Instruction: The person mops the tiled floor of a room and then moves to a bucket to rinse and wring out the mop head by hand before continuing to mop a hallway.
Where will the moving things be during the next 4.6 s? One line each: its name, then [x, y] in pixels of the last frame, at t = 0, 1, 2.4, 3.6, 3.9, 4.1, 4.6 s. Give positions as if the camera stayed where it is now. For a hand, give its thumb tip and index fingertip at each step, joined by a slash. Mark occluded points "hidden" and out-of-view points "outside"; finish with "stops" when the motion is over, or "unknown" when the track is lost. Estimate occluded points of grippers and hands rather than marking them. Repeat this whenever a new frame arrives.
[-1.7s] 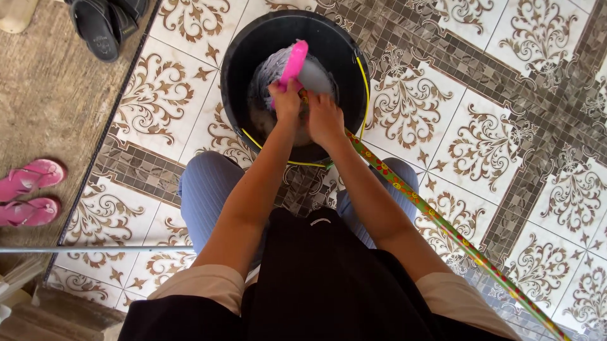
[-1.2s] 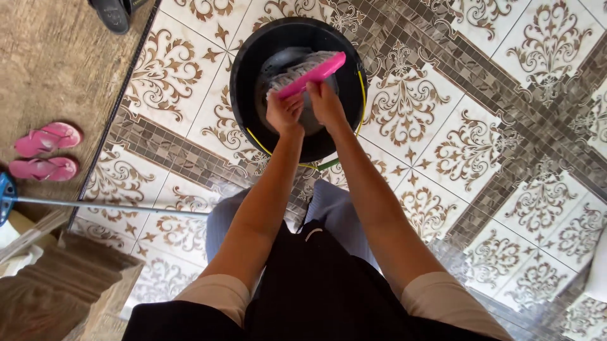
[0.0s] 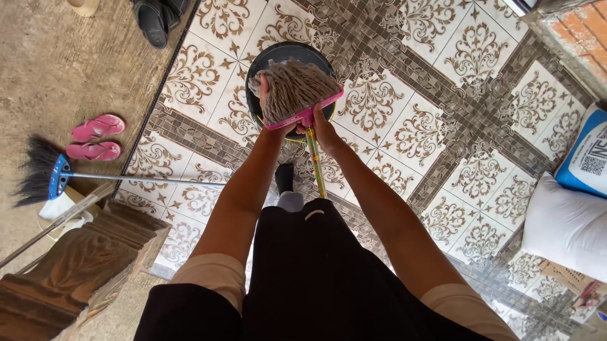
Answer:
string mop with pink head and green handle: [305, 112] [307, 128] [301, 159] [309, 155] [321, 148] [318, 149] [310, 167]
left hand: [257, 75]/[295, 69] [256, 86]/[303, 70] [281, 112]/[306, 106] [285, 103]/[315, 101] [313, 97]/[326, 102] [308, 88]/[323, 92] [285, 104]/[319, 105]
right hand: [321, 104]/[300, 120] [322, 133]/[307, 140] [300, 55]/[293, 59] [331, 52]/[310, 48] [297, 75]/[295, 68] [289, 81]/[294, 59] [321, 72]/[289, 61]

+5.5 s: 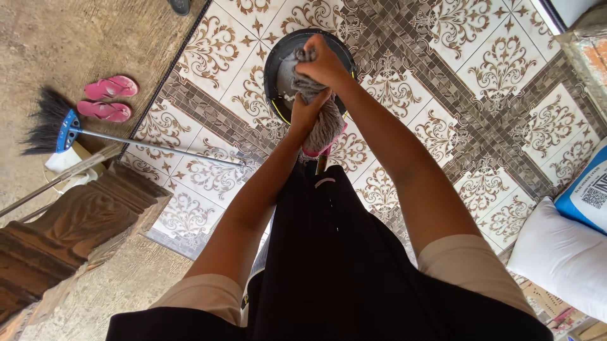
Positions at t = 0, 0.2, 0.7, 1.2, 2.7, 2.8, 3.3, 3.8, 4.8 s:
string mop with pink head and green handle: [324, 142] [326, 148] [326, 175] [333, 156] [322, 173] [326, 183] [332, 158] [313, 159] [309, 144]
left hand: [325, 94]/[316, 90] [319, 95]/[316, 90] [309, 113]/[335, 113] [339, 113]/[329, 102] [313, 112]/[335, 115] [319, 123]/[338, 120] [344, 111]/[335, 98] [328, 109]/[302, 98] [298, 100]/[288, 101]
right hand: [298, 69]/[307, 48] [345, 59]/[334, 38] [355, 85]/[340, 75] [305, 96]/[308, 72] [356, 89]/[343, 74] [341, 92]/[317, 81] [311, 86]/[312, 67] [310, 67]/[313, 56] [322, 105]/[320, 112]

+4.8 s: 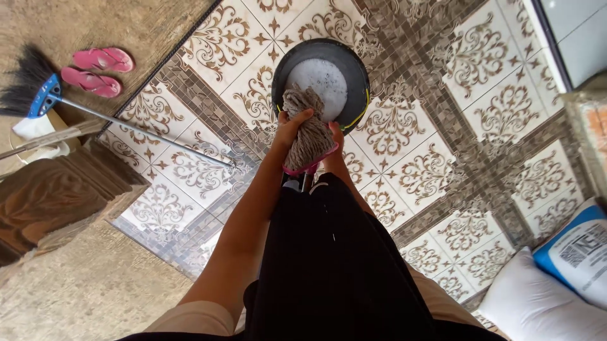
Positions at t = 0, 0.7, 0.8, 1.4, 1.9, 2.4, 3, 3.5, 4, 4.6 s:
string mop with pink head and green handle: [311, 159] [261, 130] [252, 120] [222, 118] [284, 113] [433, 217] [485, 150] [376, 125] [398, 205] [413, 185]
black bucket with yellow handle: [321, 87] [293, 68] [280, 59] [215, 26] stops
left hand: [309, 111]/[297, 110] [248, 66]/[244, 71] [234, 58]/[229, 65] [204, 60]/[203, 72] [290, 44]/[280, 32] [565, 247]/[484, 132] [483, 127]/[469, 96] [393, 174]/[418, 154] [444, 164]/[437, 151] outside
right hand: [330, 120]/[327, 127] [300, 56]/[297, 59] [289, 46]/[286, 50] [221, 32]/[231, 39] [344, 63]/[346, 53] [386, 214]/[390, 180] [450, 177]/[453, 178] [431, 183]/[436, 183] [566, 226]/outside [519, 128]/[525, 100]

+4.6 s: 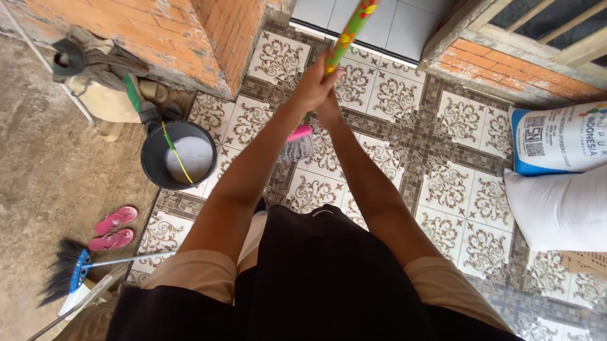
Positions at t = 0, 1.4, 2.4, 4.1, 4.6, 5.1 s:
string mop with pink head and green handle: [297, 135] outside [287, 3] [274, 5] outside [292, 0]
left hand: [343, 68]/[333, 49] [317, 13]/[316, 10] outside outside outside unknown
right hand: [318, 82]/[316, 72] outside outside unknown

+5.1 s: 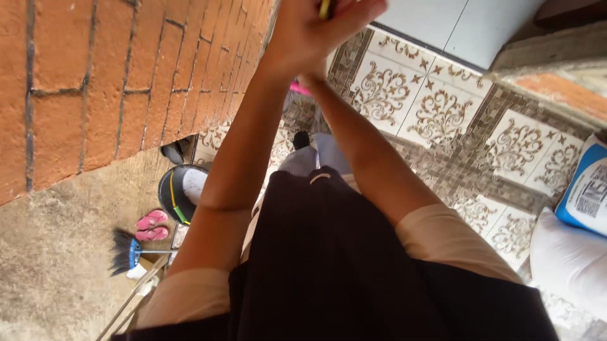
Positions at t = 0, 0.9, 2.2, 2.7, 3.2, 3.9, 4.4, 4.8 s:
string mop with pink head and green handle: [300, 88] outside [419, 71] [396, 76] [362, 145] [446, 198] [483, 109] [518, 196]
right hand: [294, 39]/[294, 50] [375, 4]/[362, 2] [394, 54]/[397, 54] [377, 60]/[381, 55] [372, 120]/[378, 111] [412, 142]/[421, 127] [455, 120]/[464, 103] [489, 145]/[499, 131]

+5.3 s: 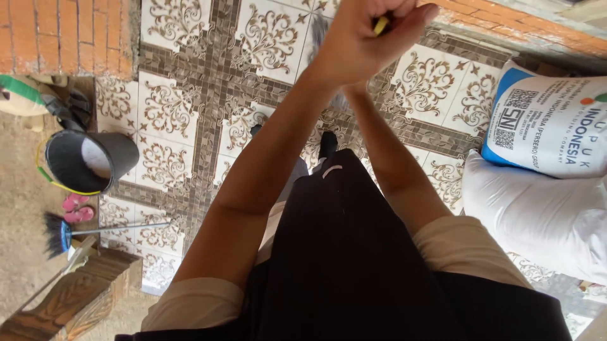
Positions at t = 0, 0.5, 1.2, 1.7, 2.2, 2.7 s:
string mop with pink head and green handle: [332, 66] [364, 15] [395, 40] [377, 143] [468, 53] [544, 22]
left hand: [425, 14]/[387, 38] [454, 66]/[422, 84] [486, 84]/[451, 94] [550, 102]/[506, 106] [581, 43]/[540, 62] outside
right hand: [332, 51]/[342, 38] [359, 31]/[368, 20] [385, 46]/[394, 39] [382, 91]/[388, 87] [428, 41]/[430, 36] [506, 15]/[497, 12]

